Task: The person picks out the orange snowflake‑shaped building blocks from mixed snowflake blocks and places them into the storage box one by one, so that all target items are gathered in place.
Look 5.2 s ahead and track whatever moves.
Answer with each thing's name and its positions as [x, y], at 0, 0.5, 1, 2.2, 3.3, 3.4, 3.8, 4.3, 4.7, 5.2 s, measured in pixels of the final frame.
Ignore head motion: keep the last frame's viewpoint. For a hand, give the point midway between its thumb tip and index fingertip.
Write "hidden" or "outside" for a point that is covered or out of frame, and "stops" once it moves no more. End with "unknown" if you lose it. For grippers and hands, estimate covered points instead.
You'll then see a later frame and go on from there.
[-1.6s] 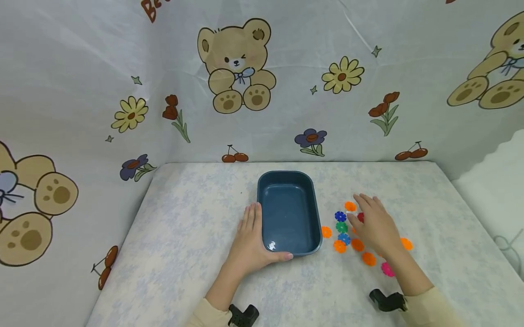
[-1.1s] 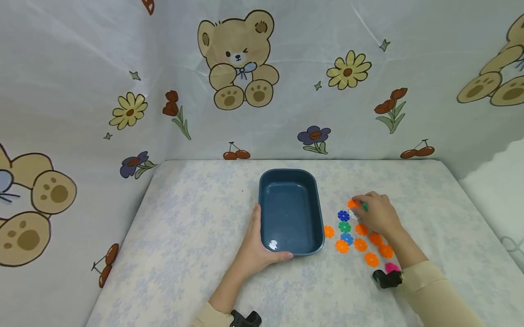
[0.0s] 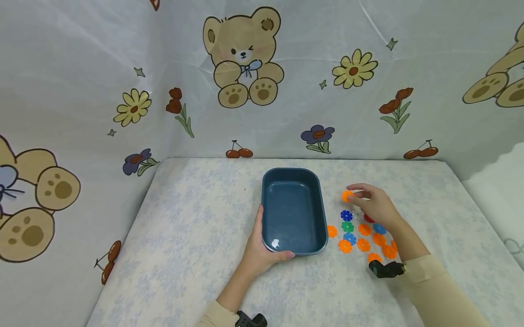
orange snowflake block: [347, 195] [307, 181] [282, 186] [279, 191] stops
orange snowflake block: [413, 245] [413, 245] [413, 245] [413, 245] [410, 242] [411, 242] [414, 240] [363, 206] [314, 198] [282, 202]
right hand: [351, 194] [312, 180] [285, 185] [288, 178] [414, 244] [415, 244] [415, 240] [368, 206] [318, 198] [285, 202]

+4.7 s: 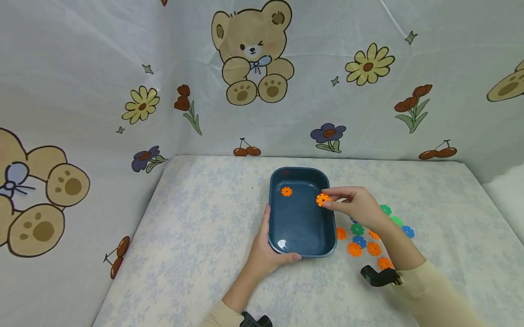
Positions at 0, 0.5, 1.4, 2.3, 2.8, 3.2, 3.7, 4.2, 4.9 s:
orange snowflake block: [323, 200] [291, 203] stops
orange snowflake block: [341, 233] [341, 233] [341, 233] [341, 233] [342, 233] [342, 232] [345, 225] [330, 201] [291, 212]
right hand: [327, 200] [293, 203] [288, 206] [344, 214] [344, 237] [345, 235] [348, 227] [335, 202] [294, 213]

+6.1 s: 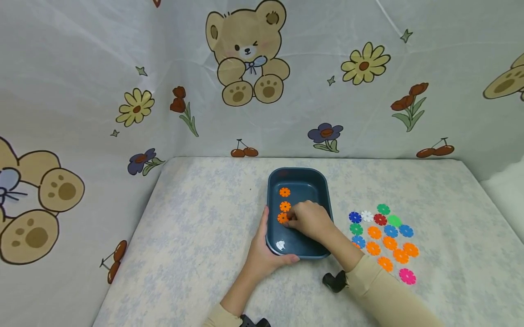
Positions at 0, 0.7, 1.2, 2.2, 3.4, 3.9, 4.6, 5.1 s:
orange snowflake block: [374, 232] [374, 232] [374, 232] [374, 233] [299, 209] [287, 224] stops
right hand: [289, 223] [291, 212] [358, 212] [380, 235] [303, 210] [288, 225] stops

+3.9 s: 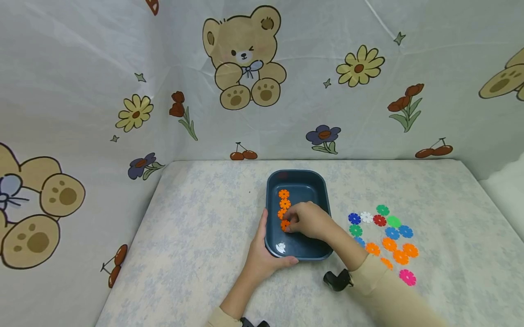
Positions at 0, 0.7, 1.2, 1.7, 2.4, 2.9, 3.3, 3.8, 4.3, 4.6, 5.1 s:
orange snowflake block: [373, 249] [373, 249] [373, 249] [373, 249] [373, 249] [372, 250] [370, 248] [375, 244] [349, 222] [317, 216] [289, 232]
right hand: [287, 227] [287, 229] [286, 226] [320, 213] [378, 258] [376, 255] [373, 252] [374, 248] [353, 223] [323, 218] [292, 234]

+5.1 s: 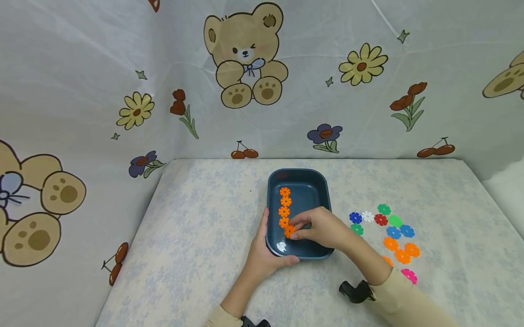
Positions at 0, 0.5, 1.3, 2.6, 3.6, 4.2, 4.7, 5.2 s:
orange snowflake block: hidden hidden hidden [356, 251] [345, 210] [311, 185] [304, 190] [303, 191]
right hand: [293, 233] [289, 238] [302, 225] [360, 255] [350, 209] [313, 183] [304, 189] [304, 189]

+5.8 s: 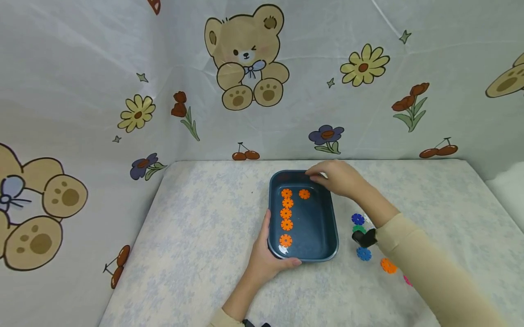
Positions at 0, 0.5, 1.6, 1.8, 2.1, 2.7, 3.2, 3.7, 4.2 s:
orange snowflake block: [417, 250] [417, 250] [420, 253] [420, 251] [420, 252] [407, 239] [345, 214] [316, 205] [306, 208]
right hand: [315, 179] [398, 215] [419, 256] [420, 255] [420, 255] [407, 242] [347, 216] [317, 207] [308, 210]

